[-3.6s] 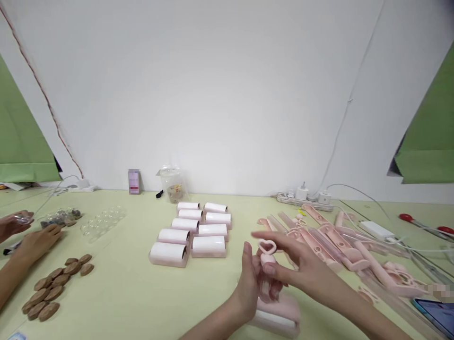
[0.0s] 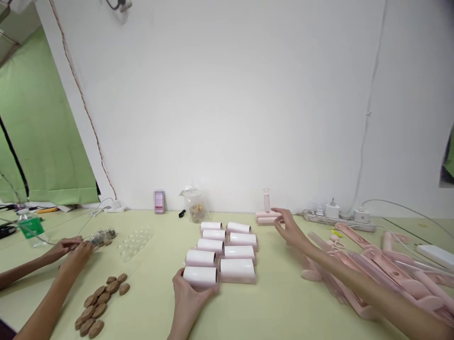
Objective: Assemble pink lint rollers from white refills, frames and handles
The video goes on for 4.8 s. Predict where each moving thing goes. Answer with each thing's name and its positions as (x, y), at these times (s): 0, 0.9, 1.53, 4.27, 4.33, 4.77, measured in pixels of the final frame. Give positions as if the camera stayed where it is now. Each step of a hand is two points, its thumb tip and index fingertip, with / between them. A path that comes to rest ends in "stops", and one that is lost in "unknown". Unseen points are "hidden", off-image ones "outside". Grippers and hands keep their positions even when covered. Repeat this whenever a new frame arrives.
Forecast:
white lint refill roll: (200, 276) (312, 298) (343, 283) (315, 315) (315, 315) (323, 323)
translucent pink roller cover: (201, 286) (302, 303) (295, 288) stops
left hand: (210, 283)/(184, 267) (316, 273)/(297, 267) (279, 280)/(265, 256) unknown
right hand: (273, 219)/(270, 210) (318, 276)/(291, 280) (333, 263)/(318, 264) (329, 323)/(311, 284) (330, 325)/(309, 284) (327, 305)/(307, 283)

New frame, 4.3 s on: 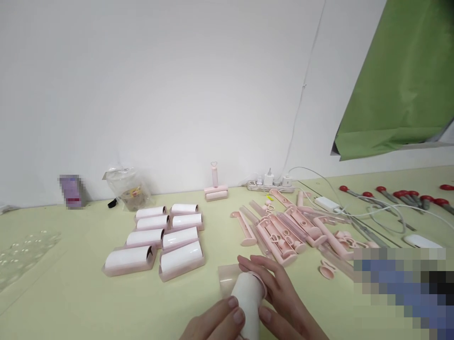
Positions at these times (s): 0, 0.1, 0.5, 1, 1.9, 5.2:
white lint refill roll: (247, 302) (247, 302) (255, 303) (220, 294) (204, 240) hidden
pink roller frame: (243, 228) (243, 228) (243, 228) (243, 228) (253, 226) hidden
right hand: (260, 305)/(246, 262) (260, 307)/(245, 262) (259, 280)/(244, 260) outside/(206, 242) (247, 203)/(239, 203) unknown

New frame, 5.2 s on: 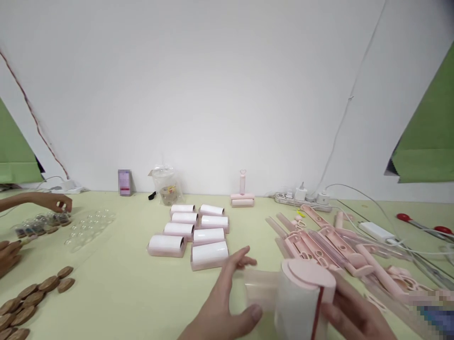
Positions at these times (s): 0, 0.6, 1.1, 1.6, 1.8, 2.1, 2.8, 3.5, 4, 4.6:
white lint refill roll: hidden (268, 307) (264, 310) (275, 315) (275, 315) (276, 316) (274, 317) (287, 317) (287, 322) (288, 322)
translucent pink roller cover: (260, 290) (264, 317) (258, 316) (270, 324) (272, 328) (274, 327) (275, 325) (315, 329) (300, 337) (295, 338)
pink roller frame: hidden (263, 288) (263, 293) (274, 296) (275, 297) (275, 297) (267, 299) (293, 301) (293, 305) (290, 307)
translucent pink handle tube: (275, 228) (275, 228) (275, 228) (275, 225) (272, 220) (284, 259) (282, 279) (284, 268) (284, 275) (284, 284)
pink heart-shaped handle cap: (373, 301) (373, 301) (373, 301) (373, 301) (373, 301) (373, 301) (373, 301) (373, 301) (378, 300) (285, 258)
left hand: (264, 320)/(248, 254) (264, 335)/(254, 287) (261, 332)/(255, 289) (260, 336)/(253, 289) (260, 334)/(252, 288) (261, 332)/(253, 288) outside/(246, 271) (308, 264)/(284, 277) (269, 242)/(293, 284) (264, 236)/(296, 267)

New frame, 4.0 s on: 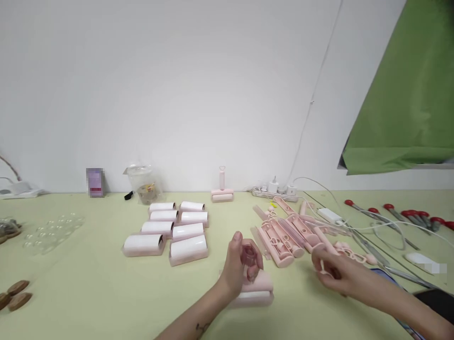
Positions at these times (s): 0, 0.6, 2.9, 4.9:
pink roller frame: (257, 282) (255, 285) (258, 292) hidden
translucent pink handle tube: (249, 258) (249, 265) (251, 272) hidden
pink heart-shaped handle cap: (324, 269) (252, 243) (253, 245) hidden
left hand: (239, 231)/(259, 265) (235, 226)/(262, 250) (246, 250)/(258, 270) unknown
right hand: (316, 272)/(314, 269) (251, 245)/(241, 241) (230, 244)/(222, 244) (242, 281)/(234, 293)

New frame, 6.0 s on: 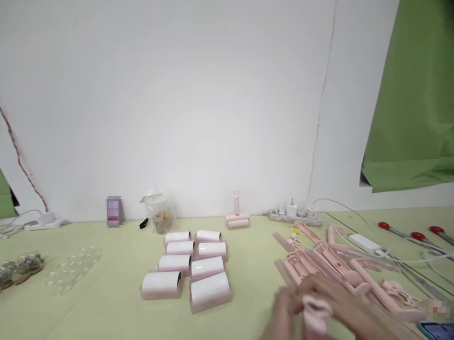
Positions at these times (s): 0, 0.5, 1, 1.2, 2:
white lint refill roll: hidden (269, 223) (257, 224) stops
translucent pink roller cover: hidden (269, 227) (257, 227) stops
pink roller frame: hidden (269, 215) (257, 217) stops
translucent pink handle tube: (314, 331) (266, 205) (256, 205) stops
pink heart-shaped handle cap: (316, 310) (264, 194) (257, 194) stops
white refill roll in translucent cover: (211, 292) (211, 292) (211, 292) (211, 292) (231, 315)
right hand: (303, 307)/(293, 294) (256, 192)/(256, 189) (247, 199)/(247, 194) (226, 259)/(220, 260) (234, 336)/(227, 303)

